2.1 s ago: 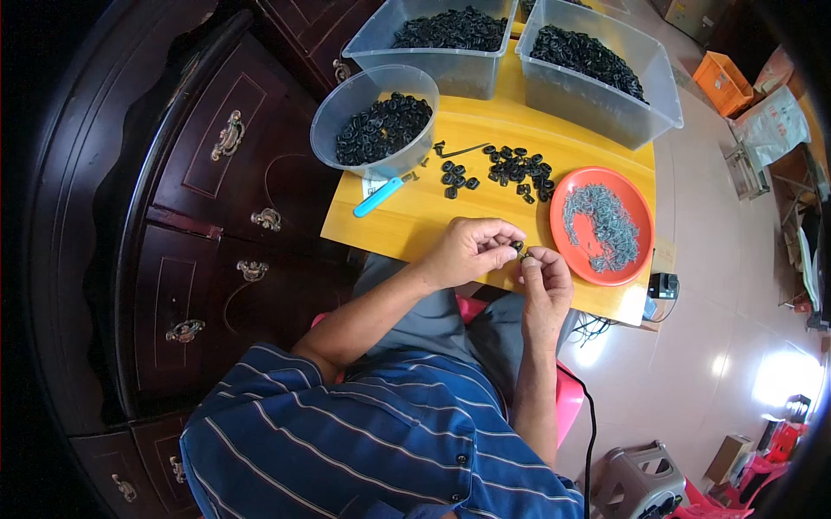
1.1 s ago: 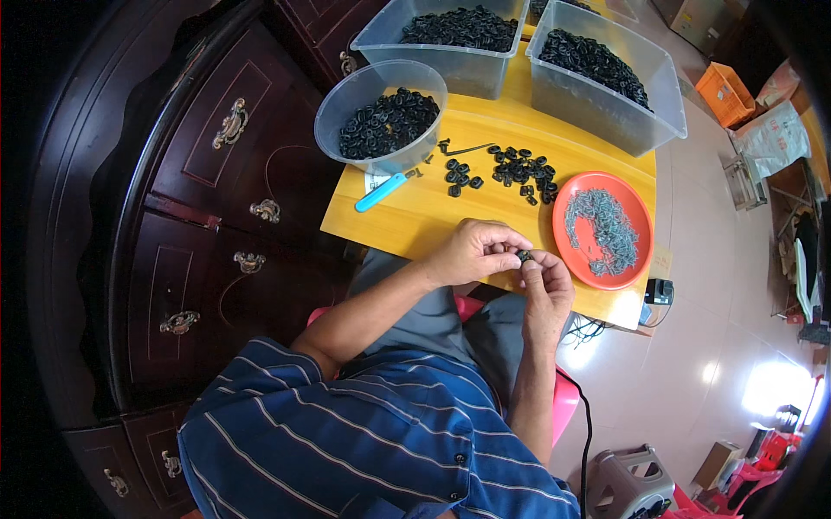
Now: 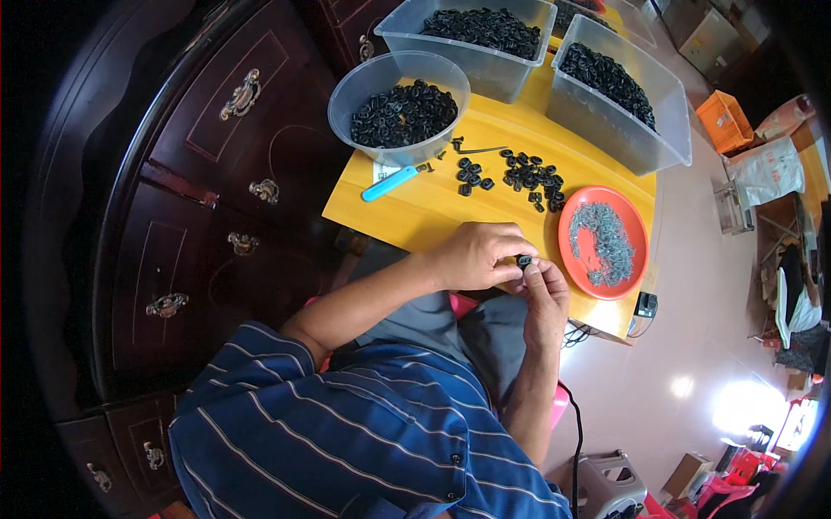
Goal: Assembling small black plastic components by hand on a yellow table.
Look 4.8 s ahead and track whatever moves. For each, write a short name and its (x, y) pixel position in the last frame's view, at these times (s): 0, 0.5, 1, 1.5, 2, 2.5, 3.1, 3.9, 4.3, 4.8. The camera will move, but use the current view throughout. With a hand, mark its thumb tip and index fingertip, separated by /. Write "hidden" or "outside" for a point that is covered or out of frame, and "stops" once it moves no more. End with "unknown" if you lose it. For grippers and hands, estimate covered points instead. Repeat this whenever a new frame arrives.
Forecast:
black oval plastic housing: (523, 261) (523, 258) (525, 259) (527, 262) (529, 265) (528, 268) (524, 268) (484, 185) (482, 175) hidden
left hand: (519, 270)/(533, 254) (515, 261)/(528, 254) (516, 261)/(532, 253) (520, 276)/(539, 258) (522, 272)/(539, 259) (526, 278)/(542, 258) (524, 275)/(532, 262) (488, 194)/(489, 179) (490, 196)/(496, 180) (474, 245)/(482, 228)
right hand: (532, 265)/(526, 264) (533, 262)/(527, 259) (531, 267)/(538, 254) (535, 270)/(541, 255) (542, 267)/(544, 256) (542, 267)/(547, 258) (536, 269)/(542, 264) (505, 274)/(503, 267) (448, 305)/(443, 300) (463, 267)/(436, 261)

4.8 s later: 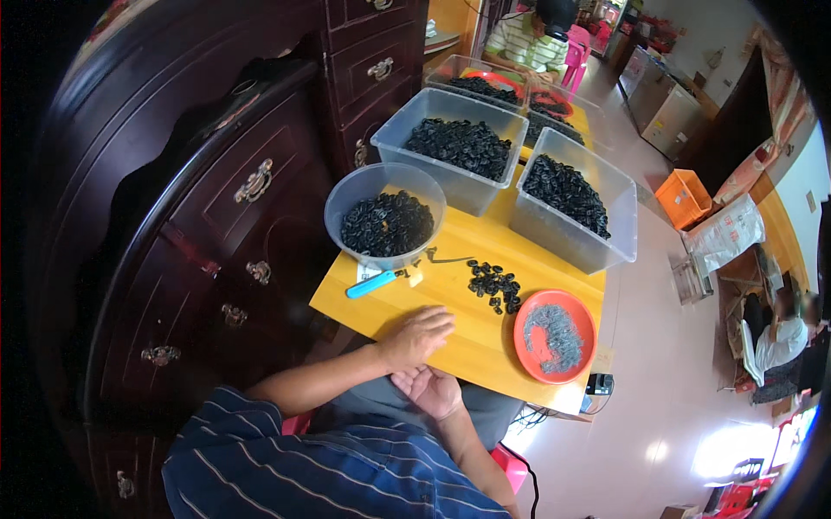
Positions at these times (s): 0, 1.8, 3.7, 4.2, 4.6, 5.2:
right hand: (431, 358)/(408, 352) (489, 184)/(483, 176) (479, 315)/(471, 314) (476, 316)/(468, 319) (478, 323)/(472, 322) (466, 318)/(470, 306)

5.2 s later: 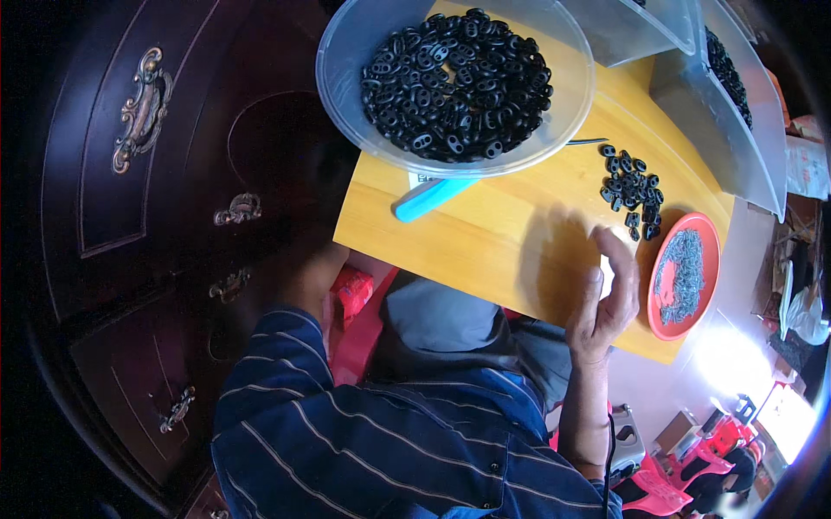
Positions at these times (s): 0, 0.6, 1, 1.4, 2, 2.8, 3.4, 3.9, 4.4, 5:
pile of loose black plastic parts: (632, 189) (650, 202) (649, 227) (660, 229) stops
small black plastic insert: hidden hidden (597, 232) (597, 232) (596, 264) (592, 303) hidden hidden hidden hidden
left hand: (362, 229)/(364, 225) (395, 259)/(399, 247) (382, 315)/(377, 305) (555, 256)/(564, 234) (594, 245)/(591, 240) (641, 315)/(640, 308) (649, 282)/(649, 279) (644, 283)/(643, 278) (642, 303)/(645, 293) (647, 275)/(644, 273)
right hand: (599, 262)/(606, 239) (571, 242)/(610, 207) (575, 294)/(604, 264) (563, 331)/(565, 323) (599, 323)/(592, 308) (604, 323)/(603, 323) (563, 330)/(564, 324) (561, 331)/(563, 324) unknown

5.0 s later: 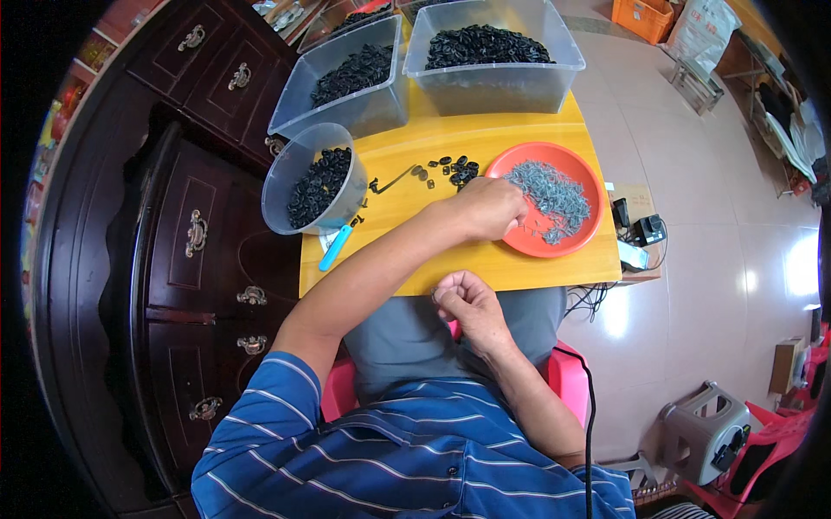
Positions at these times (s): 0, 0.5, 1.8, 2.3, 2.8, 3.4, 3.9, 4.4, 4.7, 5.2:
black oval plastic housing: hidden hidden hidden hidden hidden hidden (450, 213) (428, 230) (441, 267) (424, 282)
left hand: (510, 221)/(512, 223) (506, 216)/(503, 213) (460, 236)/(465, 234) (452, 270)/(456, 255) (449, 268)/(452, 253) (445, 264)/(452, 243) (451, 219)/(450, 213) (428, 235)/(426, 228) (441, 273)/(447, 258) (427, 293)/(429, 274)
right hand: (440, 292)/(440, 289) (441, 291)/(442, 288) (467, 273)/(466, 267) (468, 273)/(467, 268) (467, 273)/(467, 270) (469, 273)/(470, 269) (473, 269)/(473, 266) (473, 264)/(472, 260) (469, 270)/(469, 266) (454, 279)/(453, 275)

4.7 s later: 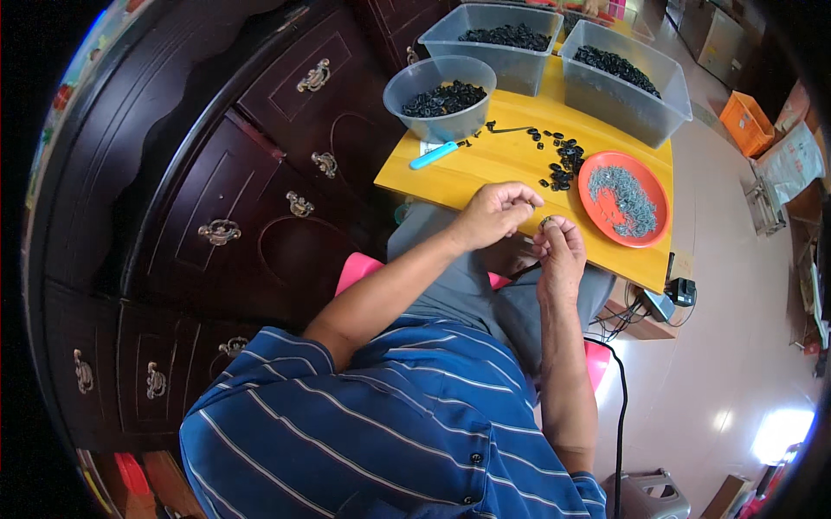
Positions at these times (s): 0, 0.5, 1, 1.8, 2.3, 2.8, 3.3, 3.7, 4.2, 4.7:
small black plastic insert: (549, 221) (534, 219) (529, 227) (524, 229) (520, 229) (526, 227) (538, 224) (535, 223) (519, 228) (520, 228)
tiny metal spring: (544, 223) (529, 222) (524, 230) (519, 230) (515, 229) (520, 229) (533, 226) (530, 226) (514, 227) (514, 227)
black oval plastic housing: (531, 205) (514, 209) (499, 215) (503, 217) (505, 218) (508, 224) (529, 251) (508, 223) stops
left hand: (529, 210)/(539, 201) (510, 220)/(519, 205) (500, 225)/(505, 214) (496, 215)/(503, 209) (502, 229)/(511, 213) (505, 234)/(513, 219) (524, 258)/(534, 244) (505, 235)/(516, 219) stops
right hand: (552, 220)/(551, 218) (537, 220)/(536, 218) (532, 228)/(531, 227) (527, 230)/(527, 227) (522, 230)/(522, 227) (529, 229)/(528, 227) (542, 226)/(542, 224) (537, 226)/(537, 222) (522, 229)/(523, 227) (522, 230)/(523, 227)

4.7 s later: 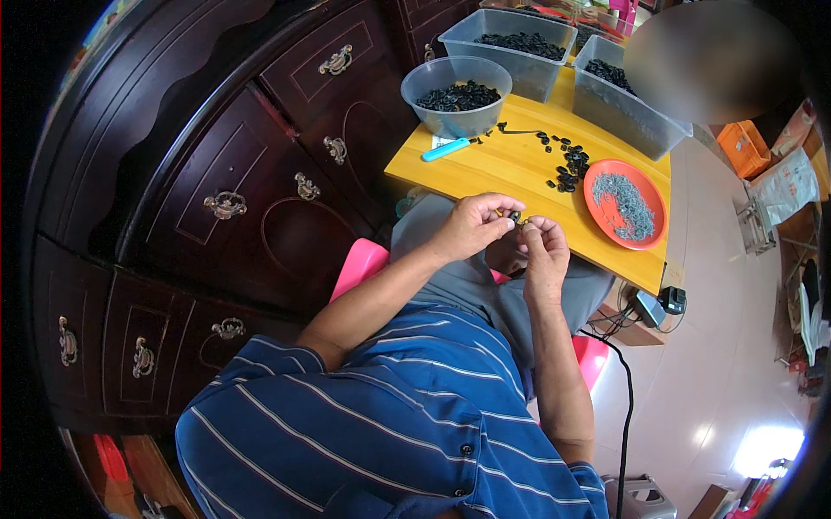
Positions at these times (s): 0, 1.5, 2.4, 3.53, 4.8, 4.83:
black oval plastic housing: (514, 217) (515, 228) (521, 227) (517, 152) stops
left hand: (510, 224)/(521, 210) (516, 236)/(521, 219) (522, 232)/(527, 220) (547, 191)/(544, 187) (602, 212)/(602, 210) (602, 212)/(602, 210)

